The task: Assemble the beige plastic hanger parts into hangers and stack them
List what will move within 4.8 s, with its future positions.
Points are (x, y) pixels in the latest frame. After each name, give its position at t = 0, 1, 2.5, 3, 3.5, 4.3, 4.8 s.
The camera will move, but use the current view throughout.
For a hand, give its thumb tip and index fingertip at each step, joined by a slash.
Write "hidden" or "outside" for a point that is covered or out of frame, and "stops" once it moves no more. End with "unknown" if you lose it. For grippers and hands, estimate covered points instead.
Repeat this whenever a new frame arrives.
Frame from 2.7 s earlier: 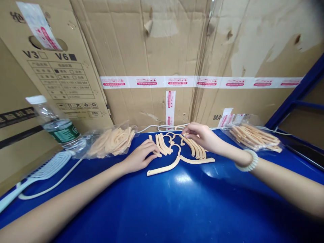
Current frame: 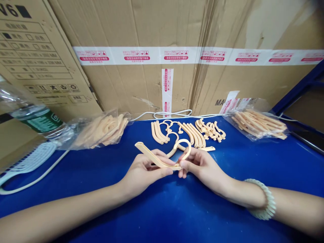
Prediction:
beige hanger hook: (187, 147) (179, 141) (176, 139) (165, 146) (165, 155) (173, 153) (160, 125)
curved beige hanger arm: (153, 159) (154, 147) (150, 145) (148, 151) (152, 155) (159, 153) (143, 134)
curved beige hanger arm: (190, 134) (190, 134) (189, 131) (195, 130) (186, 144) (183, 149) (194, 149)
left hand: (173, 170)/(177, 166) (174, 165)/(170, 161) (172, 163)/(170, 159) (172, 166)/(168, 161) (174, 176)/(172, 171) (176, 177)/(176, 175) (165, 151)/(162, 148)
right hand: (176, 163)/(180, 163) (189, 140)/(187, 139) (199, 130)/(198, 128) (188, 149)/(188, 137) (179, 162)/(176, 152) (177, 177)/(178, 171) (202, 154)/(198, 148)

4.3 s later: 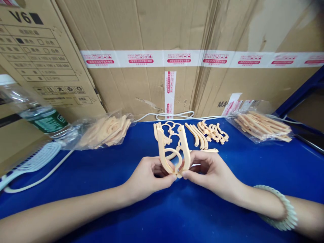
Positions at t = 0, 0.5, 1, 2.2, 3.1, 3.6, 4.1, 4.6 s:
beige hanger hook: (176, 154) (163, 127) (182, 134) (180, 138) stops
curved beige hanger arm: (163, 154) (147, 134) (164, 154) (166, 162) (167, 157) (166, 160) stops
curved beige hanger arm: (186, 150) (198, 150) (202, 154) (200, 159) (201, 154) (204, 154) (204, 154) (202, 158)
left hand: (179, 178)/(179, 176) (168, 152)/(165, 149) (154, 154)/(152, 153) (157, 166)/(156, 165) (158, 158)/(157, 157) (151, 165)/(154, 154) (148, 162)/(151, 155) (148, 160)/(150, 156)
right hand: (181, 178)/(182, 172) (205, 156)/(202, 149) (217, 154)/(218, 156) (213, 161)/(216, 157) (213, 154)/(212, 152) (215, 155)/(210, 145) (218, 154)/(213, 147) (217, 156)/(217, 155)

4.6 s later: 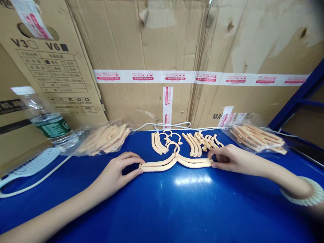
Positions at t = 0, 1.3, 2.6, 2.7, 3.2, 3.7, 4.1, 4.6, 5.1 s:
curved beige hanger arm: (194, 165) (203, 170) stops
beige hanger hook: (168, 135) (168, 135) (167, 135) (167, 135) (178, 127) (188, 150) (181, 150) (180, 152) (183, 152)
curved beige hanger arm: (154, 145) (154, 145) (154, 146) (153, 146) (149, 148) (161, 174) (153, 168) (153, 175) (154, 174)
left hand: (143, 168)/(146, 164) (137, 158)/(146, 158) (153, 149)/(158, 151) (154, 149)/(157, 152) (147, 149)/(152, 155) (162, 172)/(155, 154) (158, 169)/(156, 169) (160, 175)/(159, 176) (163, 176)/(160, 177)
right hand: (211, 165)/(212, 165) (203, 139)/(201, 139) (164, 139)/(166, 137) (164, 137)/(166, 135) (175, 134)/(181, 141) (177, 166)/(179, 168) (178, 167)/(177, 170) (177, 168)/(178, 169) (177, 168)/(181, 170)

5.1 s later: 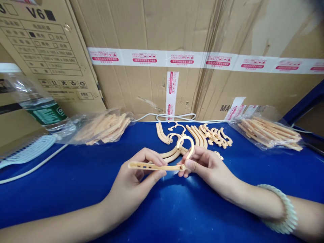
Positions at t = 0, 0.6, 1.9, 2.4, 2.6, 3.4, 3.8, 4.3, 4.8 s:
beige hanger hook: (190, 144) (192, 150) (172, 150) (169, 150) (161, 154) (159, 161) (163, 165) (164, 166) (172, 158)
curved beige hanger arm: (155, 167) (157, 163) (153, 159) (150, 155) (149, 156) (149, 159) (153, 160) (151, 160) (150, 164)
curved beige hanger arm: (195, 136) (195, 136) (195, 136) (203, 127) (188, 137) (198, 150) (196, 157) (199, 159) (200, 161)
left hand: (165, 169)/(162, 171) (165, 164)/(160, 165) (176, 175)/(165, 160) (175, 172)/(164, 159) (175, 172)/(165, 161) (174, 176)/(166, 160) (176, 182)/(168, 163) (177, 185)/(170, 177) (177, 185)/(165, 179)
right hand: (183, 161)/(186, 164) (181, 166)/(185, 168) (197, 147)/(193, 147) (209, 125)/(204, 124) (206, 138)/(196, 136) (186, 174)/(185, 160) (183, 183)/(179, 164) (182, 192)/(180, 176) (183, 188)/(181, 178)

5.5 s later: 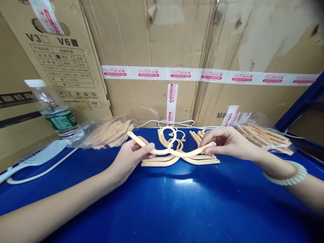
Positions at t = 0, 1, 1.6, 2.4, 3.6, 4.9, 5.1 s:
beige hanger hook: (172, 132) (180, 147) (180, 145) stops
curved beige hanger arm: (147, 146) (164, 169) (164, 168) (164, 166) (164, 166) stops
curved beige hanger arm: (194, 153) (199, 168) (203, 167) (200, 165) stops
left hand: (156, 144)/(149, 146) (154, 168)/(153, 171) (154, 167)/(154, 169) (154, 166)/(159, 164) (154, 154)/(156, 155) (135, 152)/(141, 149) (141, 147)/(149, 146)
right hand: (205, 154)/(203, 149) (213, 165)/(215, 164) (209, 158)/(215, 156) (209, 168)/(208, 159) (209, 136)/(221, 142) (229, 119)/(229, 121) (228, 119)/(227, 122)

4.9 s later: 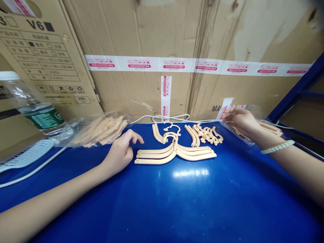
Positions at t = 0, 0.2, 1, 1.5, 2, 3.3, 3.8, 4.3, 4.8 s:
beige hanger hook: (177, 127) (177, 127) (177, 127) (175, 128) (180, 125) (188, 144) (197, 144) (193, 146) (191, 148)
curved beige hanger arm: (155, 134) (155, 134) (155, 134) (154, 134) (148, 140) (158, 159) (155, 164) (155, 167) (157, 172)
left hand: (127, 149)/(133, 146) (134, 144)/(142, 142) (145, 141)/(157, 136) (140, 145)/(158, 137) (146, 143)/(153, 143) (165, 166)/(155, 147) (166, 166)/(159, 166) (167, 169)/(160, 173) (168, 172)/(163, 178)
right hand: (224, 112)/(224, 114) (223, 112)/(221, 115) (190, 135)/(177, 134) (180, 135)/(176, 138) (189, 127)/(188, 127) (186, 169)/(198, 158) (187, 164)/(185, 163) (184, 168)/(186, 167) (183, 169)/(185, 169)

